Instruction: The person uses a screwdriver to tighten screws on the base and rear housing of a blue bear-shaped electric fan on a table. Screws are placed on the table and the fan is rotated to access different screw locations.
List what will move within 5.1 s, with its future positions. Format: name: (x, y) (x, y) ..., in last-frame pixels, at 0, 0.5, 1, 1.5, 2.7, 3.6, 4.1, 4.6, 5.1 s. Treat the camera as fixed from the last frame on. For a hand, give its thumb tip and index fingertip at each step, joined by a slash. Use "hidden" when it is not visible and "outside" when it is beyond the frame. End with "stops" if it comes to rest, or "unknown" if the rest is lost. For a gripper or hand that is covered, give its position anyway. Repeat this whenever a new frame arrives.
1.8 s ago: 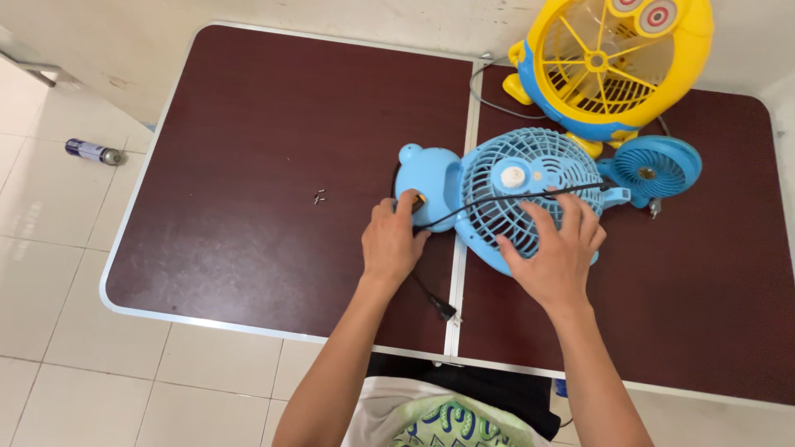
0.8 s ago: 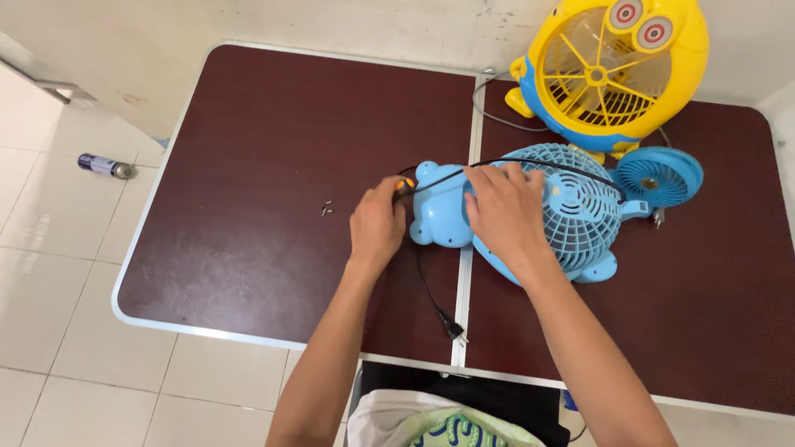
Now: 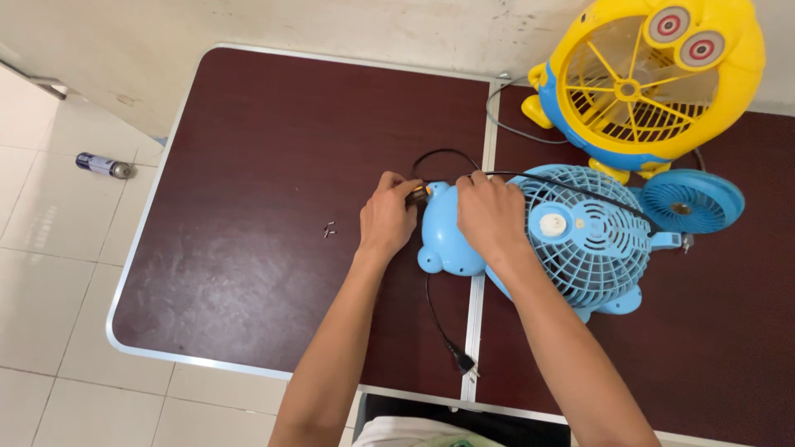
black and orange screwdriver: (417, 195) (350, 223) (312, 241) (318, 239) (447, 223) (444, 226) (450, 229) (471, 240) (481, 245)
left hand: (410, 206)/(419, 184) (363, 222)/(361, 216) (316, 245)/(314, 237) (319, 245)/(320, 232) (458, 232)/(448, 211) (456, 234)/(447, 214) (461, 240)/(453, 216) (477, 253)/(474, 221) (475, 255)/(487, 228)
right hand: (465, 199)/(467, 193) (392, 225)/(391, 220) (345, 237)/(341, 230) (336, 234)/(335, 228) (474, 270)/(467, 267) (475, 269)/(473, 267) (475, 272)/(470, 270) (506, 244)/(501, 229) (491, 244)/(491, 228)

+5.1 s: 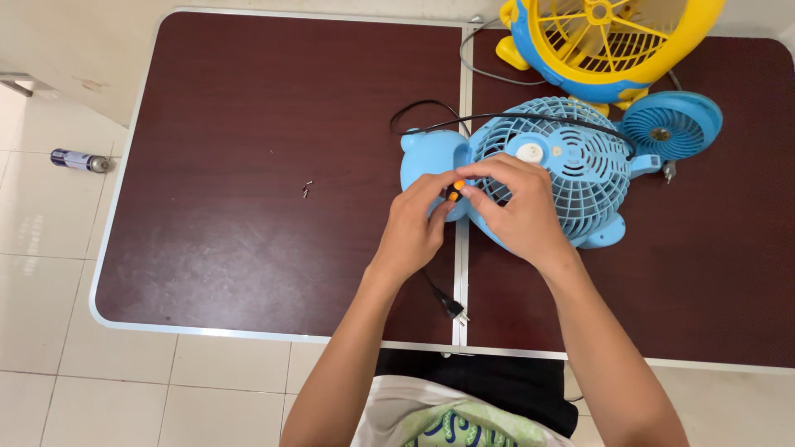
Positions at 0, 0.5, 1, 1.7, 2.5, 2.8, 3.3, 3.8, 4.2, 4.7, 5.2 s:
left hand: (450, 203)/(459, 173) (451, 203)/(449, 176) (460, 208)/(447, 191) (462, 199)/(449, 183) (462, 200)/(448, 183) (461, 196)/(444, 183) (463, 213)/(450, 177) (460, 197)/(447, 184) (457, 205)/(458, 184) (462, 203)/(439, 186) (457, 202)/(447, 191)
right hand: (464, 190)/(463, 173) (450, 198)/(462, 187) (456, 197)/(450, 185) (446, 194)/(472, 187) (448, 196)/(467, 189) (450, 198)/(459, 185) (455, 198)/(455, 189) (444, 193)/(466, 190) (455, 199)/(449, 182) (443, 195)/(455, 179) (449, 197)/(461, 185)

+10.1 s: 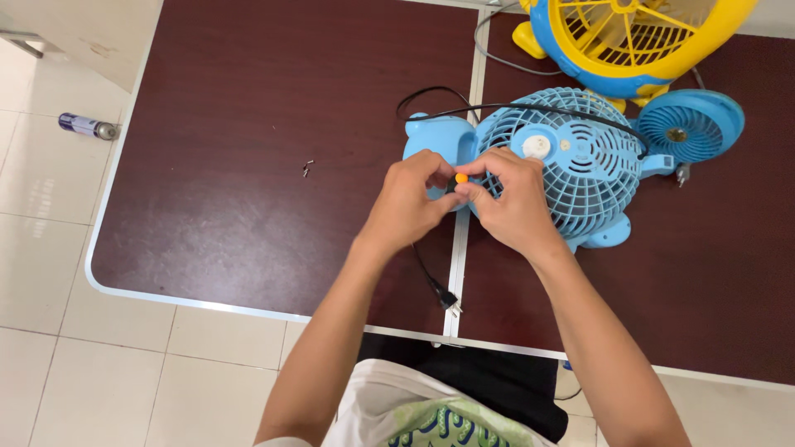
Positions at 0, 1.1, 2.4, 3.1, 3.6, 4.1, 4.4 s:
right hand: (459, 189)/(463, 176) (463, 177)/(456, 162) (465, 183)/(461, 168) (456, 181)/(473, 174) (452, 185)/(469, 178) (462, 189)/(455, 173) (457, 191)/(455, 175)

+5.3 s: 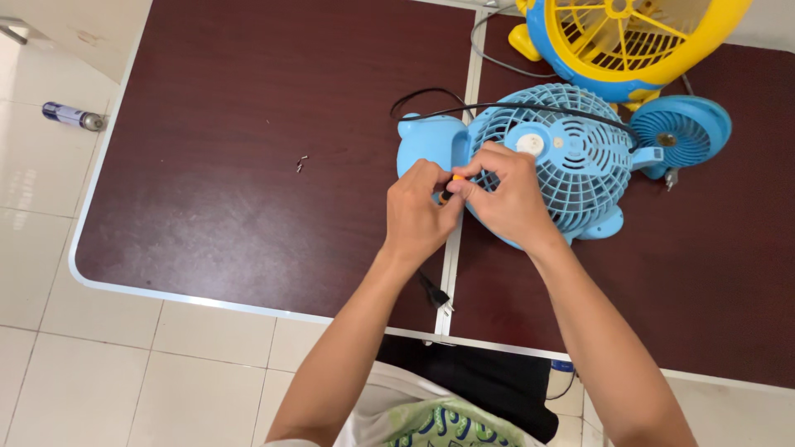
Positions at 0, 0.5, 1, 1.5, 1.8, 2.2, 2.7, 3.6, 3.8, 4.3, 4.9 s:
light blue bear-shaped fan: (525, 168) (525, 168) (525, 168) (525, 168) (525, 168) (525, 168) (525, 168) (535, 167) (535, 166) (536, 175) (545, 180)
black and orange screwdriver: (452, 185) (459, 182) (456, 184) (456, 182) (457, 182) (452, 182) (450, 177) (423, 184) (421, 183) (398, 180) (307, 174)
left hand: (462, 187)/(446, 180) (468, 195)/(457, 182) (463, 187)/(450, 181) (465, 194)/(448, 175) (467, 186)/(452, 182) (464, 188)/(446, 181) (459, 191)/(451, 173) (429, 216)/(421, 173) (429, 217)/(421, 173) (413, 198)/(403, 172) (314, 177)/(310, 169)
right hand: (452, 188)/(461, 175) (456, 191)/(452, 172) (451, 193)/(462, 178) (450, 187)/(466, 176) (458, 184)/(463, 175) (453, 185)/(458, 182) (450, 178)/(457, 171) (461, 215)/(455, 170) (460, 215)/(457, 171) (444, 207)/(450, 179) (353, 176)/(350, 164)

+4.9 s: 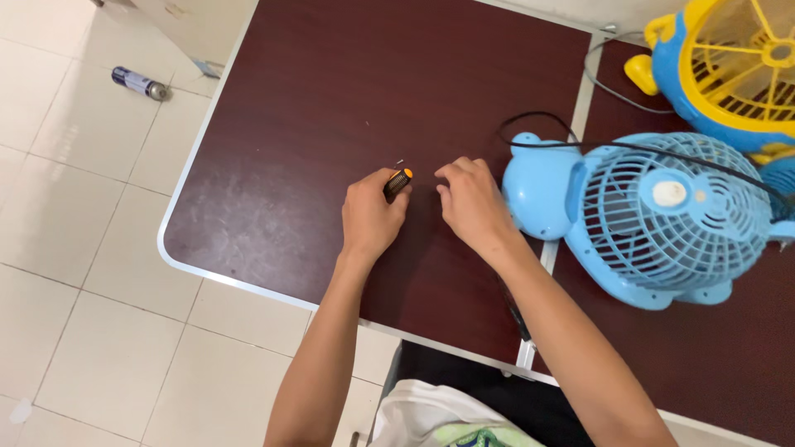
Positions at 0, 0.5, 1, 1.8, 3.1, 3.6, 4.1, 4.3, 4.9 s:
light blue bear-shaped fan: (646, 216) (646, 216) (646, 216) (646, 216) (659, 214) (668, 214) stops
black and orange screwdriver: (397, 183) (388, 169) (390, 167) (498, 200) (499, 207) (494, 199) (504, 197) (519, 191) (550, 197)
left hand: (405, 186)/(401, 178) (391, 177)/(388, 167) (398, 169)/(393, 159) (506, 209)/(498, 204) (516, 217)/(498, 223) (510, 207)/(497, 205) (515, 205)/(512, 185) (531, 205)/(525, 170) (554, 209)/(559, 173)
right hand: (442, 188)/(440, 176) (408, 166)/(401, 156) (414, 156)/(415, 151) (529, 217)/(525, 208) (524, 228)/(521, 221) (540, 233)/(529, 225) (538, 232)/(530, 221) (552, 226)/(551, 213) (545, 219)/(545, 204)

